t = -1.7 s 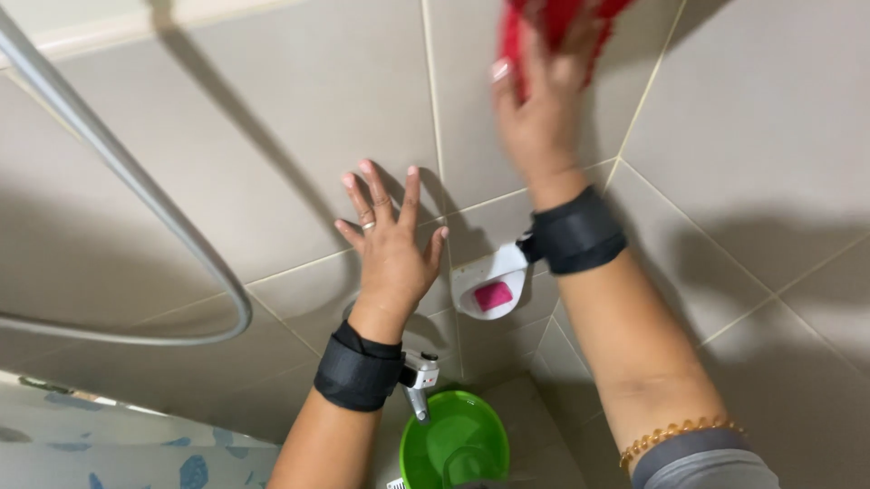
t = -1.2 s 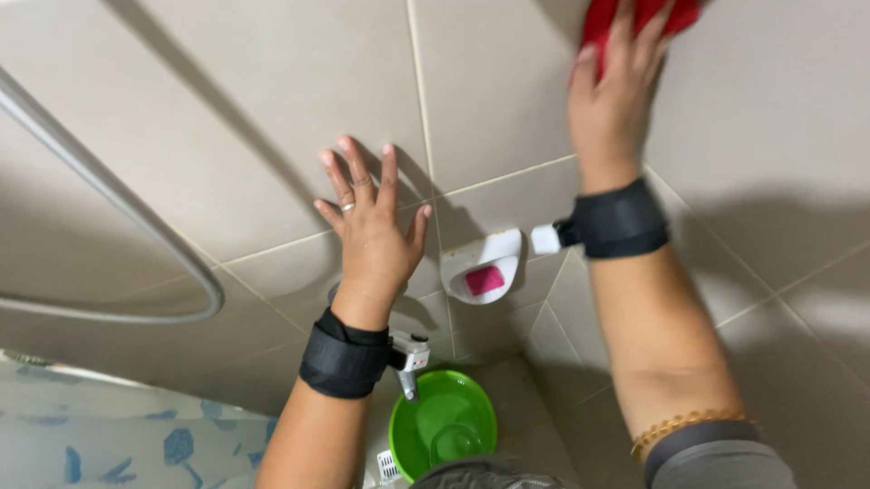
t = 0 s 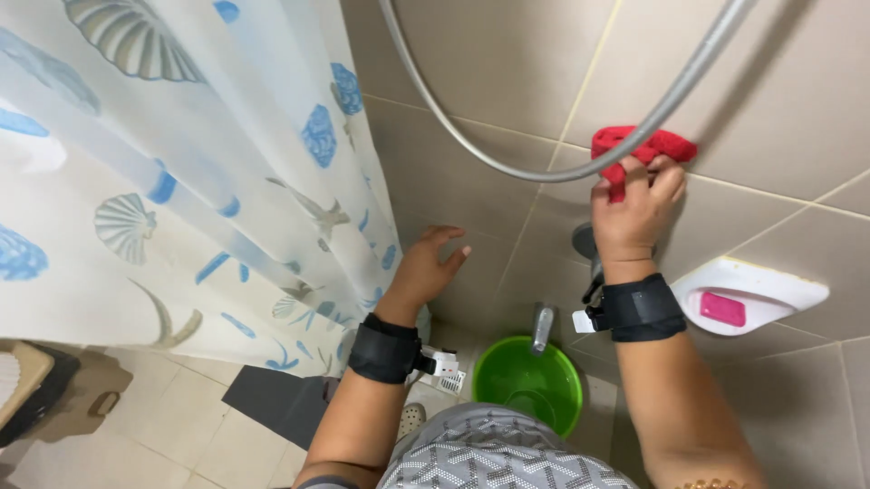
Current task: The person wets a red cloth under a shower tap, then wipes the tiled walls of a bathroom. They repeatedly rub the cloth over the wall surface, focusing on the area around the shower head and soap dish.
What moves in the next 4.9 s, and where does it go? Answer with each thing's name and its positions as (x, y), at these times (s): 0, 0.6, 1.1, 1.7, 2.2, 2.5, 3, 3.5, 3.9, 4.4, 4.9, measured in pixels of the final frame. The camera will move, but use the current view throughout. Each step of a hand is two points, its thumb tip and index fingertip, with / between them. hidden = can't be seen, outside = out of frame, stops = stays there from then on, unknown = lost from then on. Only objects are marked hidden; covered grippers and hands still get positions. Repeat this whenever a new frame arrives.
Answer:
red cloth: (639, 147) (512, 212) (468, 248) (268, 419) outside outside outside outside outside outside outside
left hand: (466, 250)/(459, 230) (467, 236)/(456, 194) (431, 274)/(432, 246) (253, 449)/(248, 434) outside outside outside outside outside outside outside
right hand: (606, 183)/(621, 158) (511, 214)/(535, 203) (475, 258)/(476, 236) (282, 423)/(260, 409) outside outside outside outside outside outside outside

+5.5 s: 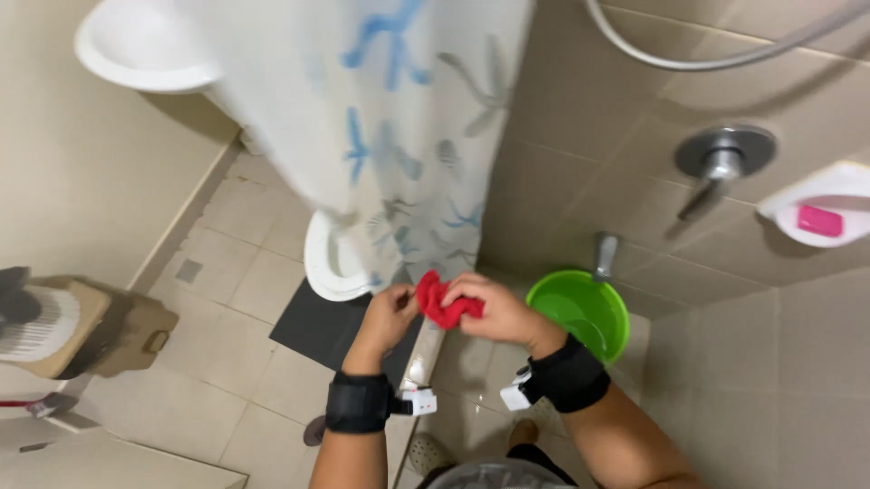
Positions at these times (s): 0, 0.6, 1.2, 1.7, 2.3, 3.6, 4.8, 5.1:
red cloth: (440, 300) (728, 125) (623, 93) (646, 44) (531, 19) (594, 82) (626, 150) (703, 81)
seashell-print shower curtain: (387, 129) (387, 129) (387, 129) (387, 129) (298, 110) (347, 104) stops
left hand: (421, 296)/(420, 296) (539, 197)/(530, 199) (562, 157)/(557, 155) (544, 132)/(513, 100) (452, 95)/(414, 87) (530, 166)/(500, 137) (542, 182)/(526, 165) (547, 184)/(536, 169)
right hand: (461, 324)/(447, 308) (718, 151)/(732, 127) (598, 135)/(599, 96) (617, 91)/(620, 51) (525, 61)/(511, 31) (586, 124)/(570, 100) (611, 158)/(628, 144) (672, 95)/(699, 77)

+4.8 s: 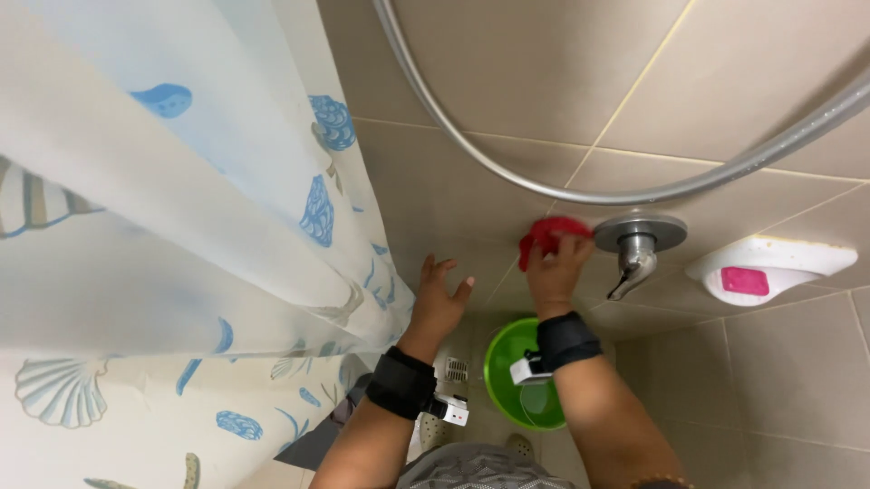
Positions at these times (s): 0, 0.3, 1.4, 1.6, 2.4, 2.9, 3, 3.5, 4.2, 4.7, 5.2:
red cloth: (552, 235) (613, 175) (587, 184) (601, 168) (631, 207) (621, 278) (624, 280) (560, 305) (575, 237) (716, 218) (727, 204)
left hand: (471, 281)/(453, 261) (478, 280)/(464, 262) (480, 276)/(468, 258) (485, 269)/(473, 252) (482, 284)/(474, 272) (483, 288)/(475, 277) (494, 290)/(486, 280) (499, 296)/(495, 289) (491, 292)/(486, 281) (542, 276)/(537, 268) (639, 267)/(637, 248)
right hand: (539, 244)/(553, 230) (585, 188)/(608, 173) (561, 194)/(591, 182) (571, 182)/(598, 173) (613, 211)/(649, 203) (600, 285)/(626, 274) (604, 287)/(631, 280) (549, 314)/(571, 297) (558, 267)/(569, 244) (702, 241)/(697, 227) (707, 225)/(720, 209)

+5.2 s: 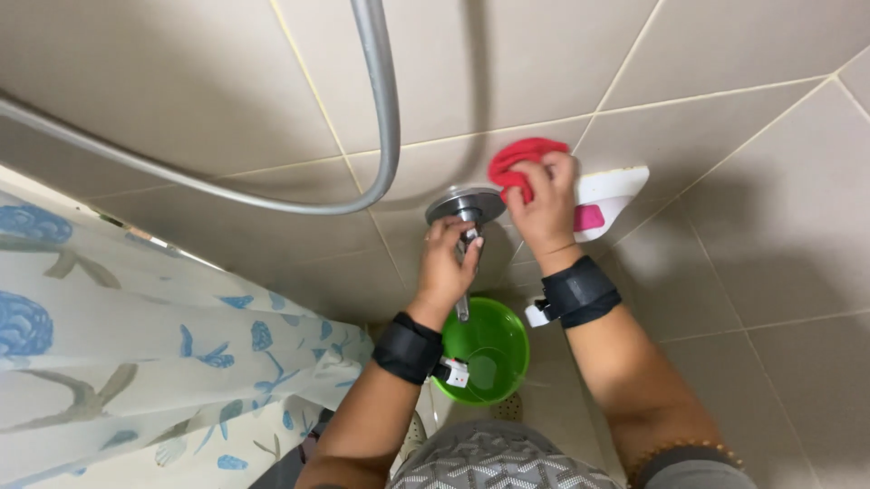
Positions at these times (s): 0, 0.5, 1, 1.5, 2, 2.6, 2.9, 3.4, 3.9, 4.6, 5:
red cloth: (522, 162) (550, 135) (510, 221) (508, 237) (526, 240) (593, 174) (638, 170) (636, 170) (577, 185) (588, 136) (634, 188)
right hand: (516, 185)/(516, 168) (535, 157)/(548, 133) (504, 229)/(511, 216) (511, 237)/(518, 230) (523, 245)/(528, 231) (583, 195)/(587, 177) (624, 185)/(633, 172) (636, 181)/(640, 173) (570, 199)/(572, 185) (578, 164)/(596, 123) (630, 182)/(652, 154)

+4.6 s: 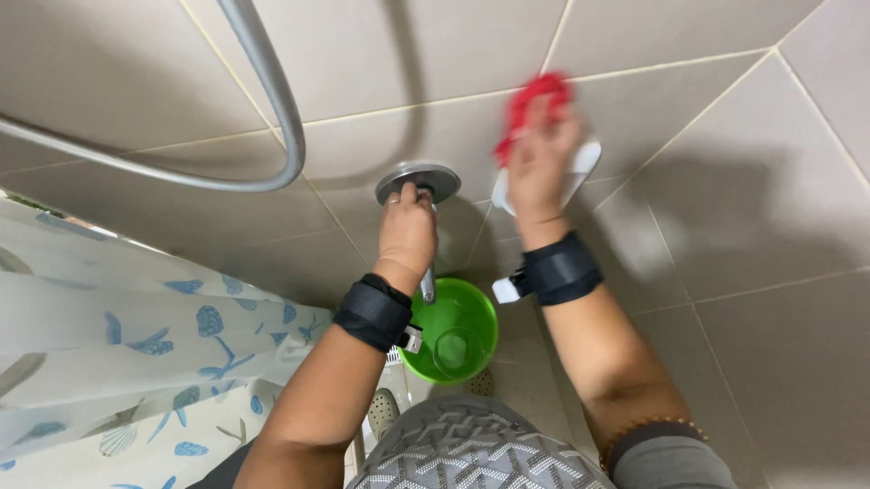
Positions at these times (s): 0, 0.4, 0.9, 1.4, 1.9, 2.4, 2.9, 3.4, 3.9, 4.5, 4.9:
red cloth: (534, 109) (580, 162) (500, 198) (489, 222) (505, 245) (509, 216) (543, 201) (537, 200) (542, 201) (598, 216) (586, 195)
left hand: (433, 215)/(426, 197) (438, 214)/(429, 197) (439, 217)/(429, 197) (439, 219)/(427, 197) (437, 219)/(428, 197) (433, 217)/(424, 201) (426, 219)/(419, 193) (423, 221)/(416, 197) (430, 222)/(426, 195) (436, 222)/(427, 197) (487, 228)/(486, 203)
right hand: (525, 137)/(541, 95) (576, 156)/(597, 127) (497, 211)/(502, 178) (484, 230)/(493, 204) (504, 240)/(514, 212) (532, 196)/(522, 180) (570, 181)/(554, 163) (552, 179)/(538, 175) (568, 178)/(551, 165) (624, 203)/(597, 190) (589, 223)/(578, 195)

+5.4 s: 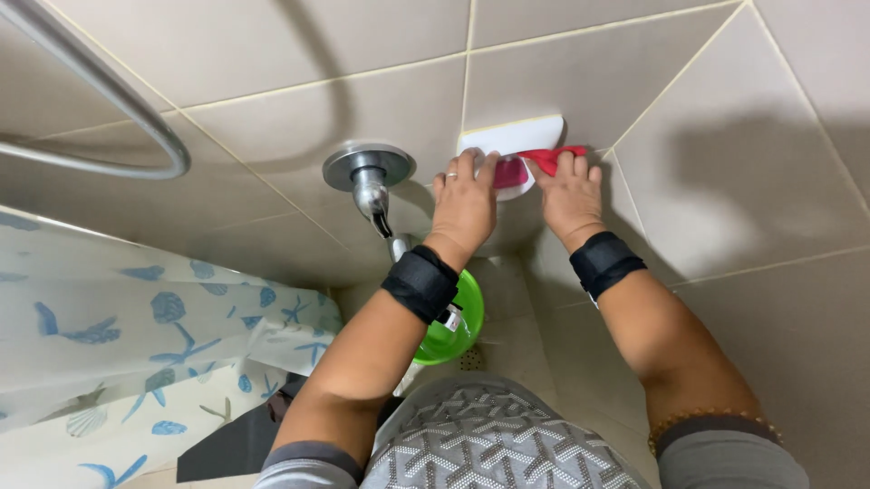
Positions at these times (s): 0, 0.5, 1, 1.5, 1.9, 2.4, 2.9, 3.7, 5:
red cloth: (552, 159) (584, 163) (569, 154) (509, 96) (567, 145) (573, 142) (658, 79) (607, 128) (773, 226)
right hand: (548, 188)/(529, 160) (579, 190)/(574, 158) (565, 178)/(574, 143) (518, 124)/(505, 96) (557, 155)/(581, 136) (557, 153)/(581, 137) (645, 88)/(692, 52) (601, 130)/(642, 106) (743, 246)/(827, 218)

